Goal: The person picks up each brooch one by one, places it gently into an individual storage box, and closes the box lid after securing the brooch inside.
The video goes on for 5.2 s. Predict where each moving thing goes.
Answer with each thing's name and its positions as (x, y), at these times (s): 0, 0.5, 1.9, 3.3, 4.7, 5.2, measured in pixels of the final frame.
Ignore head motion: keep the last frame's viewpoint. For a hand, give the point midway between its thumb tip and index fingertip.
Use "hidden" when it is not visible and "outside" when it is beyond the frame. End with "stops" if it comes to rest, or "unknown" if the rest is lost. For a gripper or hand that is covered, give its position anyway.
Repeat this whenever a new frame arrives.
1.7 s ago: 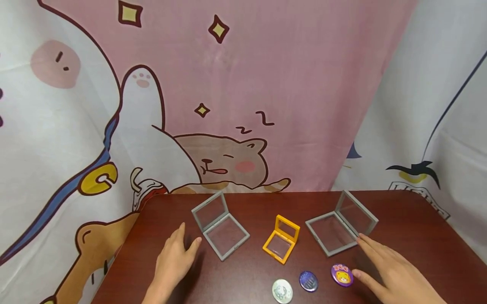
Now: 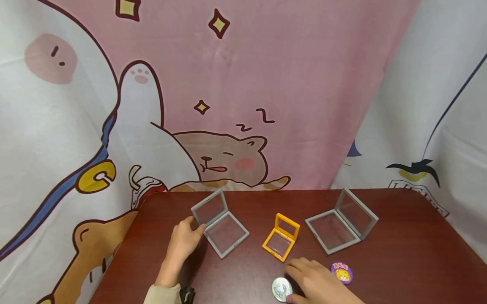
gray clear-window storage box: (221, 224) (221, 224) (223, 234) (225, 253) stops
pale green round brooch: (282, 289) (282, 289) (280, 288) (245, 263) (226, 264) (225, 264)
left hand: (206, 223) (206, 225) (208, 232) (212, 241) (212, 240) (208, 235)
right hand: (290, 287) (285, 295) (284, 295) (247, 265) (230, 267) (238, 253)

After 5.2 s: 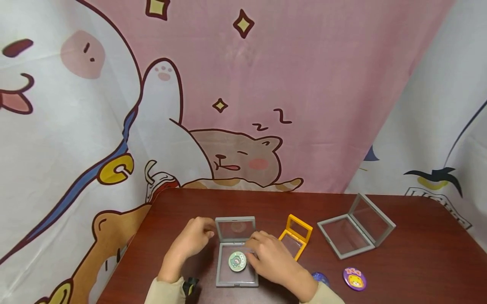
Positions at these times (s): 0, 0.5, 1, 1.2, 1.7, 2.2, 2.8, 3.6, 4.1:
gray clear-window storage box: (237, 252) (237, 252) (237, 252) (237, 253) (237, 253) (237, 254) (238, 259) stops
left hand: (220, 232) (218, 223) (221, 222) (223, 222) (223, 225) (224, 226) (223, 234) (223, 260) (222, 274)
right hand: (250, 252) (259, 230) (256, 222) (257, 223) (257, 225) (257, 226) (257, 236) (255, 266) (255, 280)

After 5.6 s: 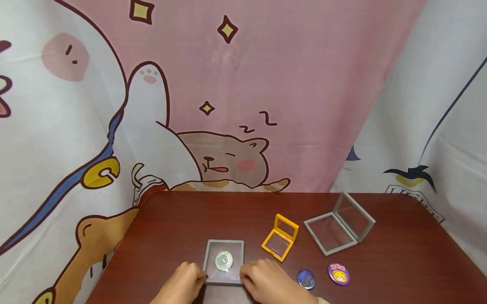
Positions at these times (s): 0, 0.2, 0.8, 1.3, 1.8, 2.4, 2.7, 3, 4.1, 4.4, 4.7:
dark blue round brooch: (306, 279) (306, 279) (306, 279) (306, 279) (306, 279) (306, 279) (307, 279) (308, 279) (307, 278) (306, 272) (303, 261)
left hand: (210, 283) (210, 284) (212, 272) (238, 246) (257, 232) (268, 231) (273, 236) (272, 244) (268, 246) (267, 248) (267, 252)
right hand: (248, 283) (253, 282) (280, 274) (296, 275) (303, 282) (306, 283) (307, 285) (307, 288) (307, 283) (305, 274) (303, 262)

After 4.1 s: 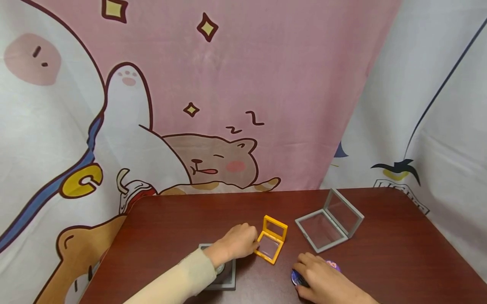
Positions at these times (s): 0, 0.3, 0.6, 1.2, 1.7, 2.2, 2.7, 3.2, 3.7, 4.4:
small orange storage box: (271, 241) (270, 243) (269, 245) (269, 249) (270, 254) stops
dark blue round brooch: (299, 278) (297, 271) (294, 262) (288, 254) (279, 256) (272, 260) stops
left hand: (260, 247) (258, 249) (258, 253) (257, 261) (260, 269) stops
right hand: (299, 282) (297, 274) (295, 261) (289, 253) (280, 255) (274, 262) (273, 264) (274, 260) (282, 240) (284, 240)

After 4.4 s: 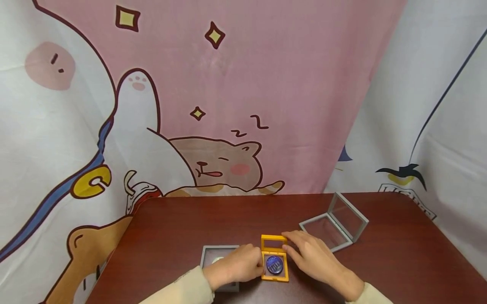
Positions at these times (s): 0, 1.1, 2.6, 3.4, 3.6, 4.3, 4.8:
left hand: (264, 275) (267, 249) (269, 276) stops
right hand: (288, 243) (291, 251) (291, 274) (292, 279) (296, 278) (322, 274) (333, 279)

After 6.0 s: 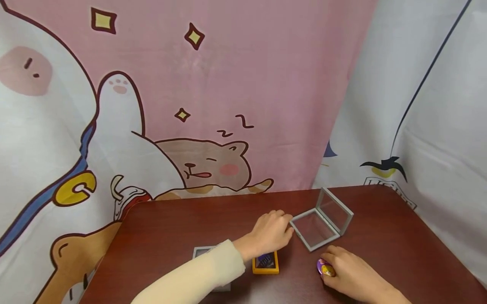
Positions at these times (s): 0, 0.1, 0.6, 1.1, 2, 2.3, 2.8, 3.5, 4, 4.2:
gray clear-window storage box: (322, 221) (322, 221) (322, 221) (322, 221) (321, 224) (320, 226) (321, 230) (323, 235) stops
purple and yellow cartoon brooch: (326, 268) (327, 267) (333, 261) (343, 258) (343, 254) (342, 249) (338, 244) (326, 237) (322, 242) (321, 246)
left hand: (297, 225) (298, 221) (299, 215) (299, 220) (295, 229) (295, 234) (298, 240) (302, 253) (305, 257) (305, 257)
right hand: (328, 271) (330, 269) (335, 261) (344, 257) (345, 254) (344, 249) (341, 245) (329, 237) (324, 242) (323, 245)

